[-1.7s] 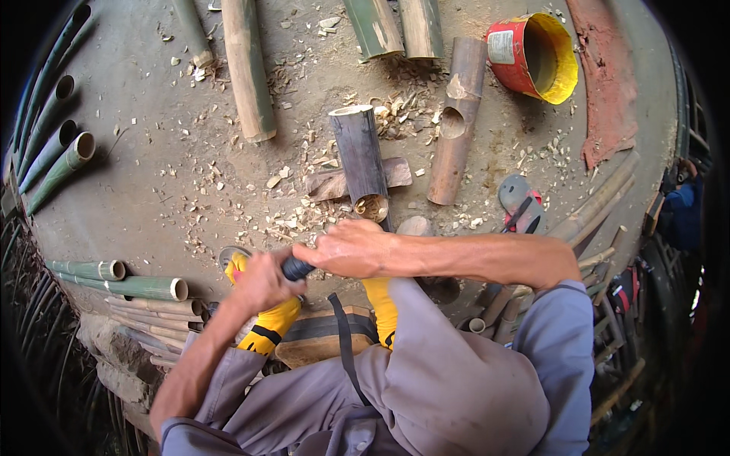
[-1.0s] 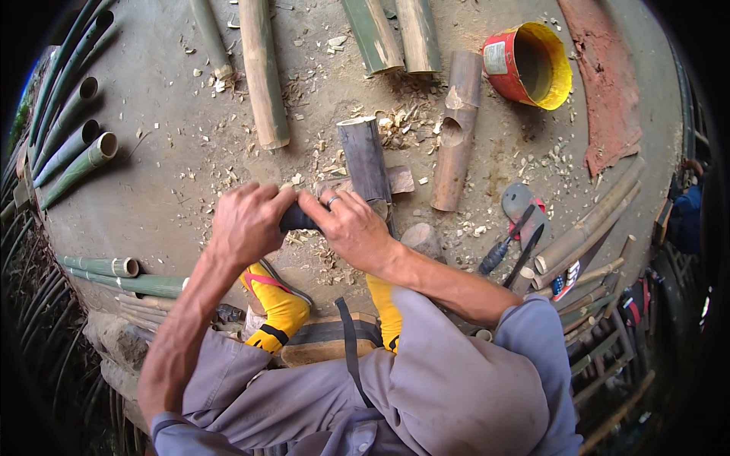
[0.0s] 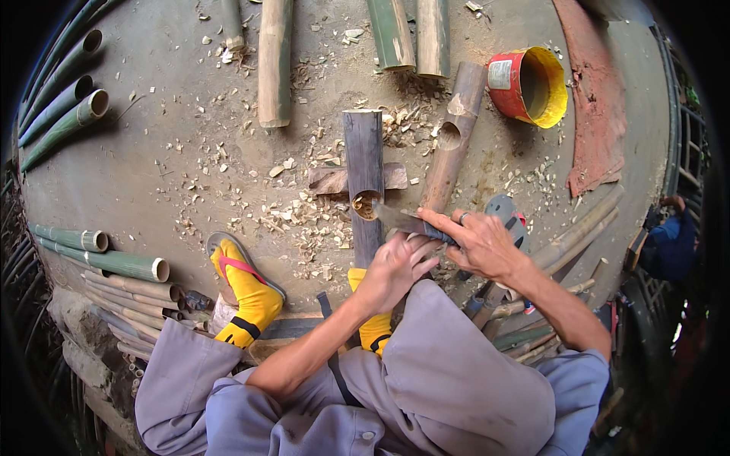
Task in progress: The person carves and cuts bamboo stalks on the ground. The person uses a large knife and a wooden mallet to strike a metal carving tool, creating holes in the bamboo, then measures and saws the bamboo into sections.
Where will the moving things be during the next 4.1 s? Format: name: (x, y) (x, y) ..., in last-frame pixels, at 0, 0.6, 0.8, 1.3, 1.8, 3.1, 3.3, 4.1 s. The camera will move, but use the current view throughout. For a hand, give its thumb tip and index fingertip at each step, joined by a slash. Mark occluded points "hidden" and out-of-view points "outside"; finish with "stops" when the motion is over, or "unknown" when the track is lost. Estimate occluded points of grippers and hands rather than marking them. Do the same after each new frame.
large curved knife with black wrapped handle: (413, 223) (400, 237) (381, 245) (411, 245) (479, 217) (483, 263) stops
long green bamboo pole, shaved on one side: (275, 40) (275, 40) (275, 40) (275, 40) outside (396, 166) (425, 175) (570, 374)
left hand: (412, 248)/(425, 221) (401, 225)/(417, 235) (382, 236)/(392, 253) (374, 245)/(372, 243) (275, 112)/(238, 99) (347, 74)/(347, 72) outside unknown
right hand: (448, 243)/(427, 208) (425, 262)/(401, 226) (395, 276)/(388, 237) (410, 272)/(420, 242) (457, 226)/(480, 228) (426, 331)/(445, 301) (432, 322)/(452, 289) (406, 216)/(412, 178)

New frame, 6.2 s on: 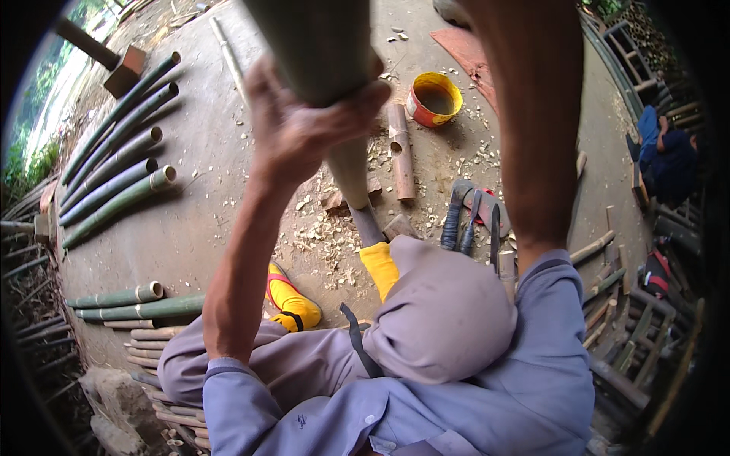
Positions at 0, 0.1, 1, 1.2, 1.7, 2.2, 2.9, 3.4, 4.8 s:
large curved knife with black wrapped handle: (454, 211) (454, 211) (452, 198) (455, 142) (443, 123) (387, 216) (362, 194) (351, 192) (371, 215)
long green bamboo pole, shaved on one side: (325, 68) (275, 68) (236, 165) (267, 203) (209, 166) (268, 194) (258, 196) stops
left hand: (388, 94)/(367, 34) (344, 108)/(321, 35) (308, 136)/(241, 60) (320, 194)/(232, 91) (194, 96)/(186, 102) (290, 190)/(267, 185) (374, 198)/(388, 200) (362, 199)/(376, 194) (378, 217)/(395, 225)

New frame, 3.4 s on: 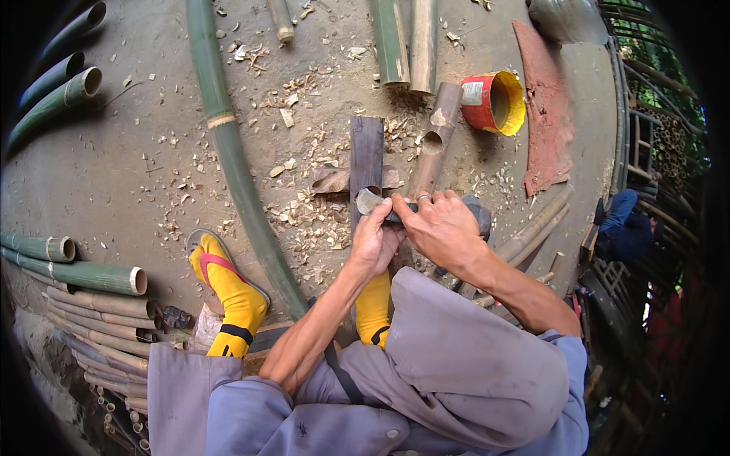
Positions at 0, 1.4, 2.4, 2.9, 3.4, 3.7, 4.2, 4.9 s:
large curved knife with black wrapped handle: (394, 210) (386, 236) (316, 235) (303, 255) (331, 246) (319, 216) (369, 171) (436, 197)
left hand: (384, 200)/(404, 199) (389, 222)/(401, 234) (285, 258)/(285, 223) (296, 275)/(289, 249) (317, 286)/(302, 255) (280, 250)/(281, 219) (316, 167)/(323, 156) (446, 302)/(419, 239)
right hand: (413, 221)/(404, 193) (407, 252)/(392, 224) (319, 250)/(310, 213) (324, 252)/(302, 236) (327, 261)/(309, 252) (318, 227)/(296, 206) (345, 194)/(346, 154) (420, 236)/(419, 191)

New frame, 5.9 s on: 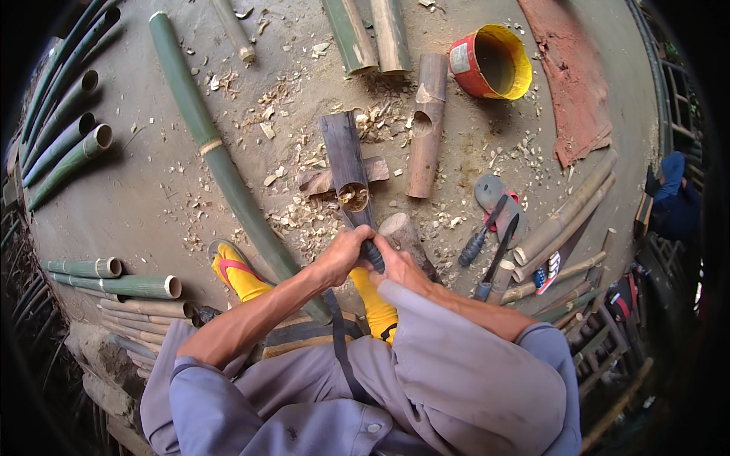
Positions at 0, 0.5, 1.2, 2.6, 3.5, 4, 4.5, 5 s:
large curved knife with black wrapped handle: (365, 242) (478, 200) (487, 220) stops
long green bamboo pole, shaved on one side: (221, 164) (224, 166) (177, 137) hidden hidden outside (366, 439) outside
left hand: (371, 230)/(378, 238) (238, 172)/(224, 170) unknown
right hand: (377, 275)/(370, 236) (457, 218)/(478, 211) (363, 278)/(350, 226) (600, 237)/(608, 219) unknown

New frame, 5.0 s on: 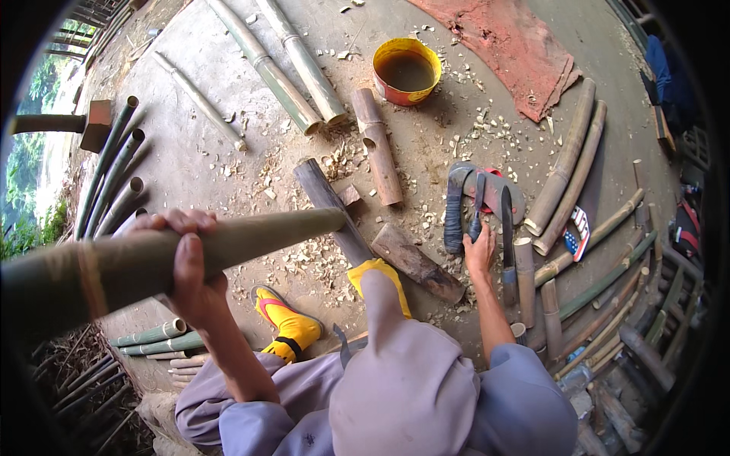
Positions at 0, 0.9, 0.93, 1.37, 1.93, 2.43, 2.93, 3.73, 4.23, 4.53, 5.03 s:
long green bamboo pole, shaved on one side: (160, 260) (234, 215) (234, 213) (250, 189) stops
metal chisel with black handle: (477, 211) (391, 222) (384, 221) (300, 186) (340, 184) (333, 174) (345, 176) (332, 197) (344, 201) (352, 203) (364, 207)
wooden log mallet: (417, 263) (417, 263) (417, 263) (406, 250) (415, 263) (425, 257) (433, 252) (359, 172) (308, 210) (322, 202) (459, 160)
left hand: (190, 243)/(154, 214) (238, 211)/(223, 207) (242, 209)/(223, 201) (330, 194)/(321, 176) (352, 196)/(351, 176) (358, 181)/(335, 159) (366, 185)/(356, 163) (347, 208)/(347, 190) (323, 232)/(318, 205) (342, 222)/(335, 195) (387, 208)/(375, 196)
right hand: (467, 234)/(484, 221) (416, 250)/(428, 230) (411, 248)/(424, 228) (415, 267)/(428, 233) (410, 288)/(428, 244) (420, 281)/(438, 246) (424, 281)/(449, 231) (375, 229)/(378, 149) (358, 247)/(313, 189) (366, 235)/(336, 169) (442, 211)/(483, 138)

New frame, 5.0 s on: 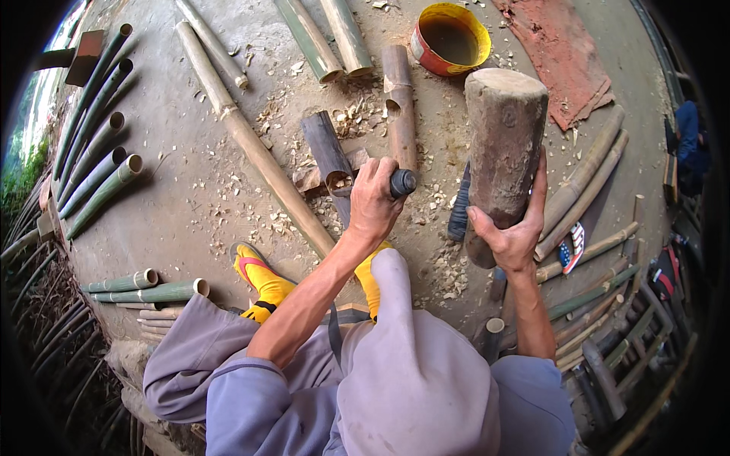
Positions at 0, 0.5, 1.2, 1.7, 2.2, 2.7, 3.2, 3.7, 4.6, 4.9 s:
metal chisel with black handle: (386, 185) (376, 171) (362, 151) (356, 172) (383, 207) (333, 197) (286, 189) (296, 195) hidden hidden
wooden log mallet: (502, 160) (346, 188) (422, 141) (400, 162) (418, 161) (379, 201) (452, 192) (296, 173) (294, 200) (315, 200)
left hand: (402, 184)/(394, 170) (357, 193)/(351, 174) (376, 169)/(380, 143) (364, 185)/(379, 162) (390, 215)/(394, 199) (402, 202)/(399, 178) (281, 175)/(265, 181) (300, 178)/(297, 182) (355, 175)/(337, 154) (366, 169)/(347, 148)
right hand: (473, 210)/(538, 148) (395, 234)/(405, 163) (429, 208)/(461, 119) (411, 230)/(441, 147) (417, 226)/(455, 139) (397, 264)/(414, 182) (435, 259)/(489, 178) (353, 243)/(300, 152) (377, 232)/(284, 202) (382, 236)/(322, 199)

